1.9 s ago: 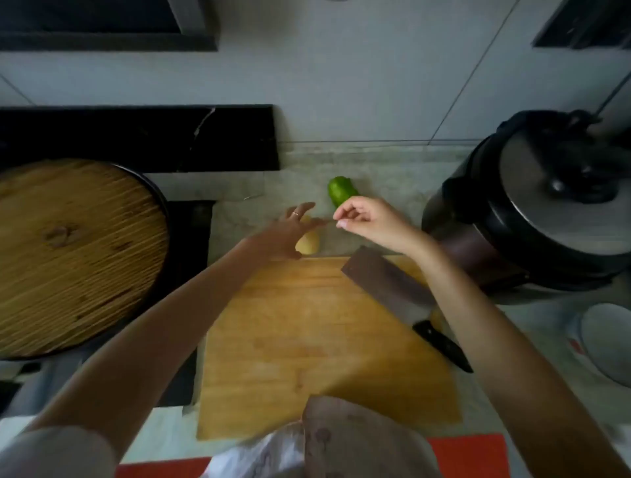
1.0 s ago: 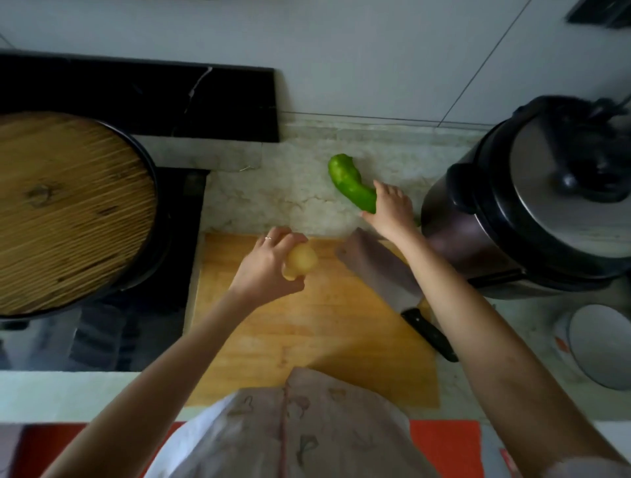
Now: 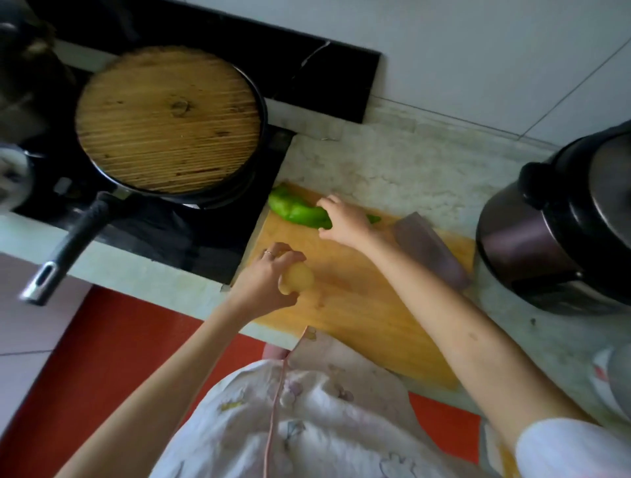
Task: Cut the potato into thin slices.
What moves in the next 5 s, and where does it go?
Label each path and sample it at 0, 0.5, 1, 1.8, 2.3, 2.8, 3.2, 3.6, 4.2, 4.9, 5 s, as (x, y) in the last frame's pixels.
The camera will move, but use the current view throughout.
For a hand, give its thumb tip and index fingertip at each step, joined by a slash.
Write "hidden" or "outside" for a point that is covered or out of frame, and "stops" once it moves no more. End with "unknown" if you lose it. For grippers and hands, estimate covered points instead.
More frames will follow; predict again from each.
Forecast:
peeled potato: (296, 278) (331, 284) (371, 299) (365, 289) (368, 293) (389, 299) (400, 313) (386, 300) (400, 304) stops
black-handled cleaver: (434, 253) (434, 253) (437, 268) (427, 286) (413, 303) (456, 298) (455, 298) (443, 298) (448, 303) stops
left hand: (297, 297)/(302, 256) (332, 302)/(332, 262) (371, 318)/(375, 277) (373, 310)/(364, 269) (373, 308)/(363, 271) (390, 318)/(382, 279) (392, 329)/(400, 311) (380, 295)/(377, 277) (412, 317)/(388, 282) (409, 328)/(393, 286) (414, 324)/(396, 286)
right hand: (318, 230)/(317, 203) (395, 272)/(416, 241) (443, 314)/(460, 283) (423, 330)/(431, 323) (416, 355)/(430, 364) (464, 342)/(483, 356) (469, 338)/(491, 350) (460, 342)/(481, 352) (464, 347)/(479, 358) stops

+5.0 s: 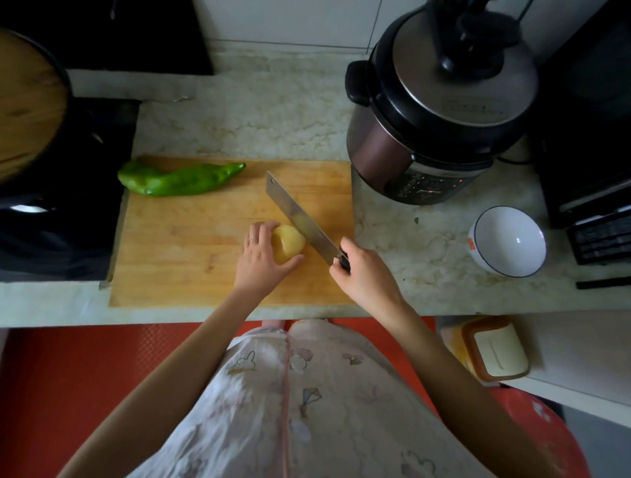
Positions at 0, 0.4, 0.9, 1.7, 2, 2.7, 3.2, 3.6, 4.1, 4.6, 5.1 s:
black-handled cleaver: (308, 224) (309, 225) (293, 226) (299, 219) (290, 214) (301, 232) (291, 230) (293, 225) (289, 219) stops
left hand: (301, 254)/(275, 223) (303, 249)/(275, 230) (297, 245)/(268, 232) (297, 242)/(268, 232) (297, 243)/(268, 232) (301, 247)/(287, 229) (302, 248)/(285, 227) (301, 244)/(284, 227) (299, 241)/(283, 225) stops
right hand: (338, 259)/(348, 262) (340, 260)/(344, 260) (329, 275)/(324, 255) (327, 250)/(319, 226) (315, 245)/(309, 219) (333, 269)/(327, 254) (330, 279)/(326, 259) (336, 271)/(328, 255) (330, 253)/(319, 232) (322, 245)/(312, 224) (320, 245)/(312, 221)

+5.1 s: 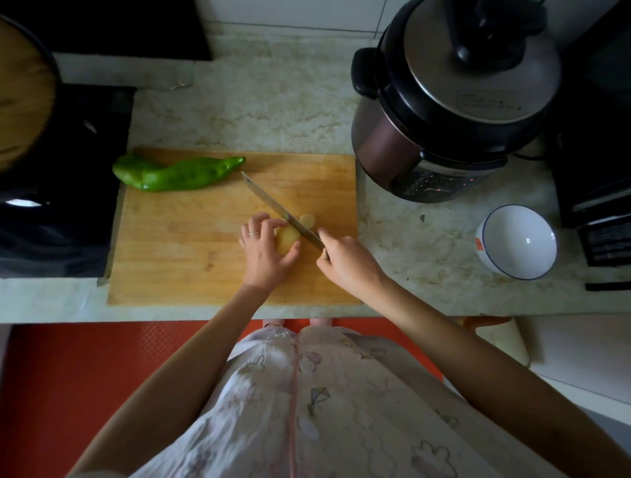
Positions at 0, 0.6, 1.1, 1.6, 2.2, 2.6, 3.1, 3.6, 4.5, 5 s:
peeled potato: (286, 238) (286, 242) (284, 239) (283, 238) (285, 253) stops
black-handled cleaver: (289, 217) (272, 206) (279, 216) (296, 206) (315, 211) (328, 224) (345, 226) (362, 201) (294, 237) (288, 239)
thin potato slice: hidden hidden hidden hidden (323, 205) (320, 207) (285, 167) (314, 219) stops
left hand: (298, 240)/(283, 224) (298, 246)/(281, 229) (303, 248)/(279, 220) (302, 252)/(274, 216) (294, 242)/(270, 211) (328, 212)/(341, 198) (294, 181)/(294, 162) (300, 214)/(309, 198) (290, 266)/(284, 232) (290, 265)/(282, 230)
right hand: (322, 246)/(315, 220) (299, 237)/(297, 220) (325, 263)/(317, 240) (335, 248)/(323, 222) (369, 247)/(342, 215) (373, 238)/(341, 214) (395, 257)/(374, 229) (385, 245)/(385, 218) (335, 281)/(323, 253) (336, 282)/(322, 256)

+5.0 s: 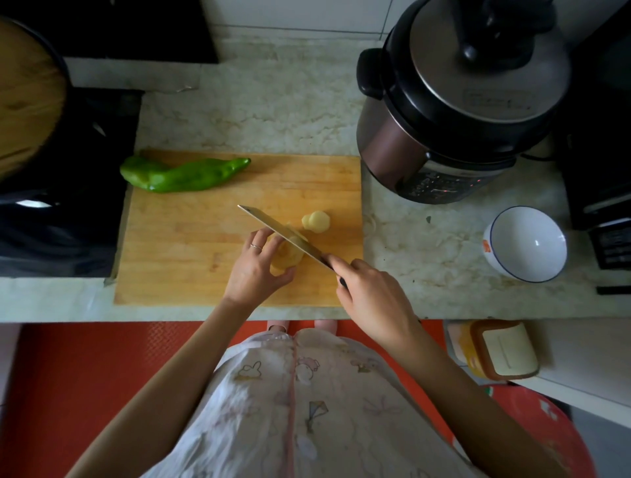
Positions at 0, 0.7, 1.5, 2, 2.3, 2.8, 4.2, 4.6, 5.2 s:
black-handled cleaver: (293, 239) (308, 229) (299, 224) (288, 219) (300, 225) (284, 221) (342, 232) (343, 239) (381, 221)
thin potato slice: hidden hidden hidden hidden hidden hidden (319, 212) (305, 181) (318, 221)
left hand: (294, 266)/(286, 231) (299, 262)/(290, 226) (304, 248)/(283, 222) (300, 245)/(279, 221) (301, 244)/(279, 221) (302, 245)/(278, 224) (328, 226)/(331, 189) (313, 194)/(309, 173) (311, 207)/(301, 195)
right hand: (341, 283)/(326, 257) (347, 261)/(339, 250) (336, 252)/(327, 231) (325, 245)/(315, 220) (334, 250)/(327, 223) (327, 256)/(314, 231) (393, 251)/(364, 224) (408, 254)/(378, 230) (394, 257)/(394, 234)

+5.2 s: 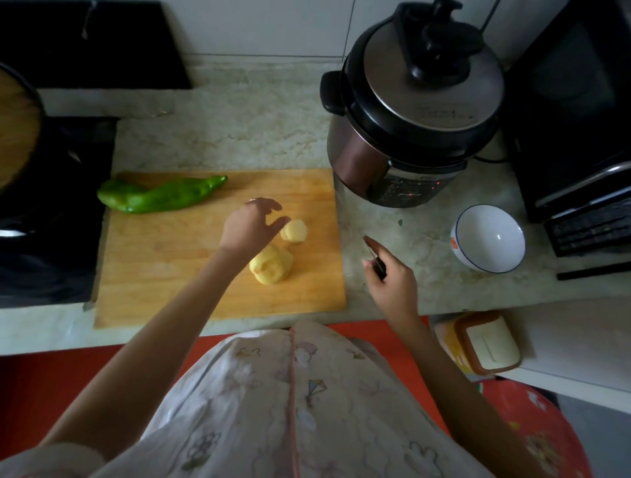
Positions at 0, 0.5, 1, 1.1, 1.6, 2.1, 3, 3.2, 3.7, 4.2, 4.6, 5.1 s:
black-handled cleaver: (353, 227) (298, 243) (276, 253) (275, 253) (274, 251) (276, 251) (275, 243) (273, 242) (262, 236) (267, 238) (267, 239) (263, 231)
left hand: (287, 218)/(277, 207) (287, 277)/(265, 246) (282, 269)/(265, 243) (282, 270)/(265, 243) (282, 265)/(265, 242) (283, 265)/(266, 241) (283, 268)/(267, 244) (282, 266)/(266, 242) (282, 266)/(265, 243) (282, 264)/(263, 241) stops
right hand: (368, 259)/(367, 238) (329, 276)/(318, 259) (322, 290)/(310, 267) (320, 291)/(309, 267) (316, 287)/(305, 264) (317, 279)/(310, 267) (316, 266)/(312, 260) (311, 264)/(305, 251) (299, 257)/(294, 242) (306, 261)/(297, 243) (305, 261)/(298, 244) (298, 252)/(295, 241)

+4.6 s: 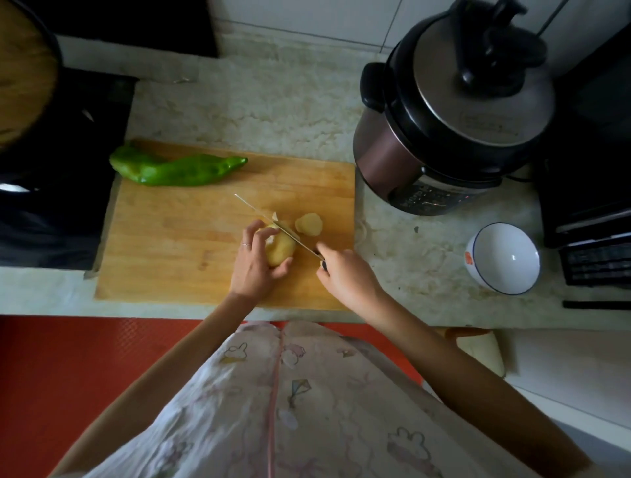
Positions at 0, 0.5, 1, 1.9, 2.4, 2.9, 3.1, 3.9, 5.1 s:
peeled potato: (280, 246) (282, 247) (284, 252) (286, 261) (286, 261) (286, 261) (287, 258) (278, 260) (277, 260)
black-handled cleaver: (284, 230) (281, 221) (302, 223) (331, 242) (360, 225) (346, 226) (335, 230) (293, 255) (291, 256)
thin potato slice: hidden hidden (308, 219) (319, 221) (293, 207) (309, 227) stops
left hand: (294, 256)/(276, 231) (297, 254)/(277, 230) (296, 266)/(281, 233) (323, 229)/(331, 198) (285, 212)/(293, 187) (285, 230)/(280, 213) (294, 292)/(286, 250) (294, 270)/(277, 241) (293, 264)/(270, 239)
right hand: (321, 258)/(314, 239) (314, 247)/(311, 235) (348, 265)/(336, 235) (381, 270)/(358, 236) (396, 277)/(392, 245) (371, 270)/(369, 250) (351, 275)/(351, 258) (337, 301)/(327, 277) (340, 295)/(332, 276)

